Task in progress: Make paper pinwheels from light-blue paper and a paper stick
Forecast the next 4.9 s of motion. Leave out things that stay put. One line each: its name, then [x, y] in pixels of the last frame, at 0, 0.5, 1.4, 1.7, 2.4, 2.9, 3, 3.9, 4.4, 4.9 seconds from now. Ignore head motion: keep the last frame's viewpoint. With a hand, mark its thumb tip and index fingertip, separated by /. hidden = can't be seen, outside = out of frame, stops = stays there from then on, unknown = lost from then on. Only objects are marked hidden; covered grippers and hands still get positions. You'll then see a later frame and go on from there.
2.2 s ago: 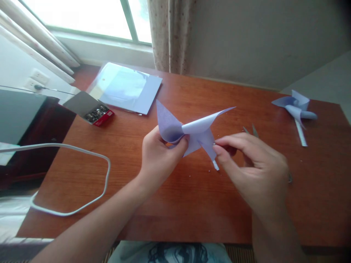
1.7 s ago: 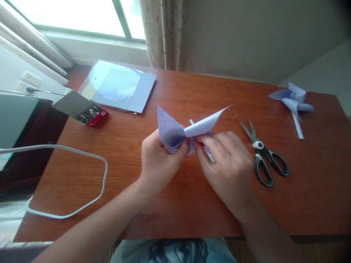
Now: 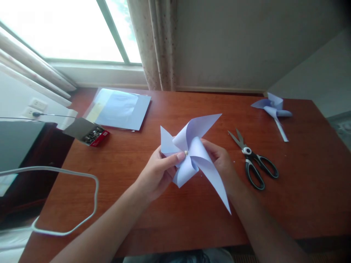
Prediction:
light-blue paper pinwheel head: [190, 152] [192, 152] [179, 147] [180, 147] [160, 131] [159, 132] [164, 135] [166, 137] [167, 139] [174, 139]
rolled paper stick: [199, 161] [199, 161] [199, 161] [199, 161] [193, 146] [192, 172] [192, 173] [182, 171] [181, 166] [182, 154]
left hand: [188, 154]/[187, 149] [190, 154]/[189, 151] [179, 157]/[177, 156] [180, 157]/[175, 152] [162, 136]/[154, 132] [164, 138]/[152, 131] [168, 141]/[154, 136] [171, 144]/[159, 140] [173, 146]/[160, 140] [176, 147]/[169, 139]
right hand: [189, 158]/[187, 153] [190, 157]/[189, 159] [190, 152]/[188, 156] [188, 154]/[186, 157] [192, 146]/[192, 147] [185, 160]/[182, 165] [185, 160]/[182, 165] [178, 162]/[181, 163] [178, 163]/[179, 164] [184, 160]/[184, 162]

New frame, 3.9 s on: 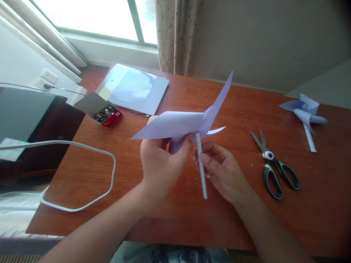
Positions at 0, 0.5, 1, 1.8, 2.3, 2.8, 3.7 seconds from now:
light-blue paper pinwheel head: [190, 126] [191, 128] [197, 129] [197, 131] [204, 130] [222, 123] [240, 121]
rolled paper stick: [201, 166] [199, 160] [202, 147] [204, 148] [209, 155] [215, 169] [218, 153]
small metal thumbtack: hidden hidden hidden hidden hidden [221, 121] [239, 121]
left hand: [194, 134]/[181, 128] [196, 136]/[183, 127] [201, 139]/[194, 128] [205, 144]/[194, 134] [204, 152]/[199, 131] [196, 156]/[204, 132] [208, 162]/[212, 150]
right hand: [199, 155]/[199, 157] [197, 156]/[199, 158] [204, 154]/[205, 157] [207, 155]/[206, 157] [209, 148]/[207, 150] [223, 144]/[214, 133] [227, 144]/[224, 147]

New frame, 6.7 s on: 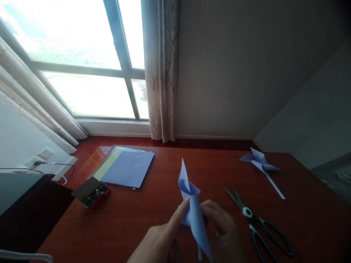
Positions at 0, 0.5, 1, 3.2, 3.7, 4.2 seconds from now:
light-blue paper pinwheel head: [191, 199] [183, 202] [168, 202] hidden hidden [178, 183]
rolled paper stick: [200, 252] [194, 250] [190, 249] hidden hidden [187, 240]
left hand: outside/[190, 200] [168, 215]/[168, 220] [159, 207]/[157, 216] unknown
right hand: [193, 220]/[187, 219] [196, 220]/[190, 237] [183, 230]/[178, 218] unknown

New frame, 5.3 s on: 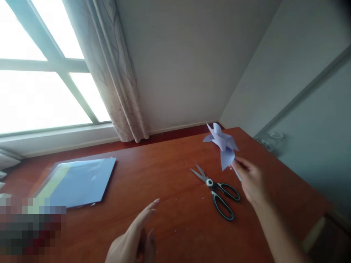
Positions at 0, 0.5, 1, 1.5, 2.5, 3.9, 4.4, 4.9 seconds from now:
light-blue paper pinwheel head: [224, 144] [237, 134] [234, 137] [232, 142] stops
rolled paper stick: [236, 172] [239, 164] [241, 158] [243, 153] stops
right hand: [232, 160]/[229, 158] [243, 140]/[244, 138] [243, 139]/[245, 136] [176, 190]/[171, 190] [192, 200]/[188, 199] [183, 226]/[190, 230] [186, 216]/[175, 210] [209, 204]/[205, 200]

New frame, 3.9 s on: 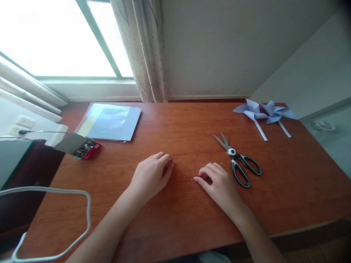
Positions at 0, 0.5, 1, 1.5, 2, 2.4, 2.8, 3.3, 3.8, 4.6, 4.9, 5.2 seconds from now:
black and white scissors: [234, 154] [234, 154] [234, 154] [234, 154] [234, 154] [234, 154] [234, 154] [233, 154] [233, 154] [143, 170] [119, 174] [106, 172]
left hand: [171, 163]/[170, 166] [171, 163]/[171, 166] [171, 164]/[171, 166] [171, 164]/[172, 166] [171, 164]/[172, 166] [171, 163]/[171, 165] [171, 164]/[171, 166] [171, 165]/[172, 166] [187, 180]/[194, 178] [173, 188]/[187, 187] [173, 185]/[187, 184] [173, 183]/[186, 181]
right hand: [196, 176]/[202, 180] [201, 169]/[190, 163] [225, 167]/[221, 163] [204, 174]/[199, 165] [253, 153]/[252, 152] [268, 154]/[266, 156] [249, 153]/[249, 154] [235, 161]/[234, 156] [241, 171]/[243, 159] [162, 176]/[156, 168] [139, 171]/[135, 170] [128, 172]/[124, 167]

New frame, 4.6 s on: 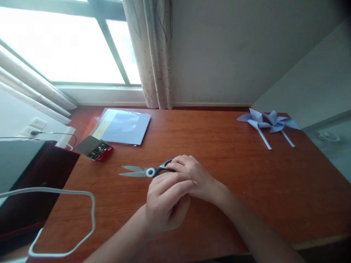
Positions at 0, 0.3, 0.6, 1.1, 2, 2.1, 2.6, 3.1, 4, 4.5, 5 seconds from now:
light-blue paper pinwheel with stick: [256, 121] [256, 121] [256, 121] [256, 121] [255, 120] [252, 120] [224, 124] [197, 145] [209, 151] [211, 150] [212, 150]
black and white scissors: [154, 172] [131, 176] [120, 173] stops
left hand: [185, 190]/[199, 189] [185, 187]/[199, 186] [185, 186]/[197, 183] [185, 181]/[196, 177] [188, 179]/[198, 178] [188, 179]/[198, 179] [193, 173]/[198, 175] [212, 166]/[207, 169] [203, 177]/[205, 179] [207, 176]/[207, 180] [208, 178]/[209, 178]
right hand: [170, 179]/[165, 171] [149, 174]/[145, 172] [138, 174]/[135, 169] [189, 164]/[187, 167] [261, 135]/[263, 136] [259, 137]/[260, 139] [238, 155]/[236, 154] [212, 182]/[208, 177] [205, 159]/[204, 157] [210, 155]/[207, 159] [211, 154]/[211, 158]

